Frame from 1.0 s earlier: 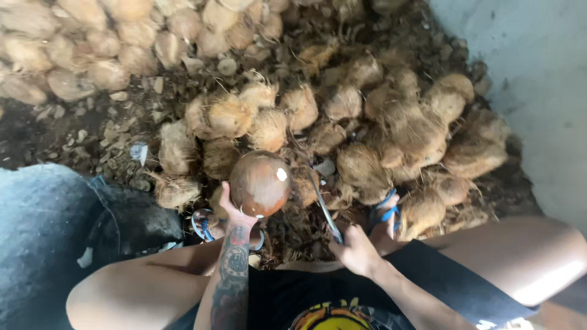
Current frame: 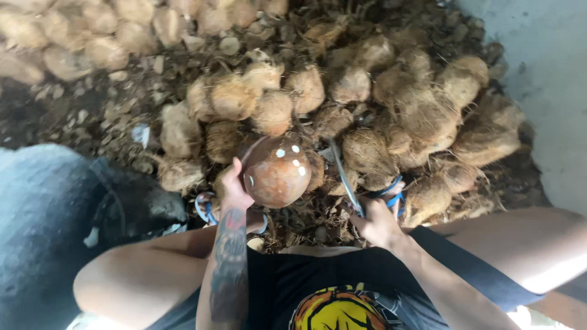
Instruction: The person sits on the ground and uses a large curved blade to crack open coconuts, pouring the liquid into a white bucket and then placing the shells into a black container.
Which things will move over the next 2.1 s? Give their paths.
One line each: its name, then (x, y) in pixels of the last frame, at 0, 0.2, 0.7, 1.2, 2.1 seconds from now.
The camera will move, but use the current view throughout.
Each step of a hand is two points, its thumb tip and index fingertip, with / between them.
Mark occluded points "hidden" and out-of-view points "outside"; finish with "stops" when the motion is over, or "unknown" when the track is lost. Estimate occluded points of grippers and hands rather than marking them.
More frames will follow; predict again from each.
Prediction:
smooth brown coconut with white spots: (276, 171) (281, 169) (277, 162) (272, 163) (192, 127)
large curved blade: (347, 183) (340, 205) (332, 188) (325, 153) hidden
left hand: (251, 151)/(265, 147) (250, 156)/(274, 155) (258, 156)/(264, 151) (256, 157)/(255, 145) (166, 115)/(176, 105)
right hand: (352, 217)/(359, 221) (345, 232)/(349, 224) (337, 224)/(342, 212) (327, 189)/(333, 181) (210, 124)/(207, 113)

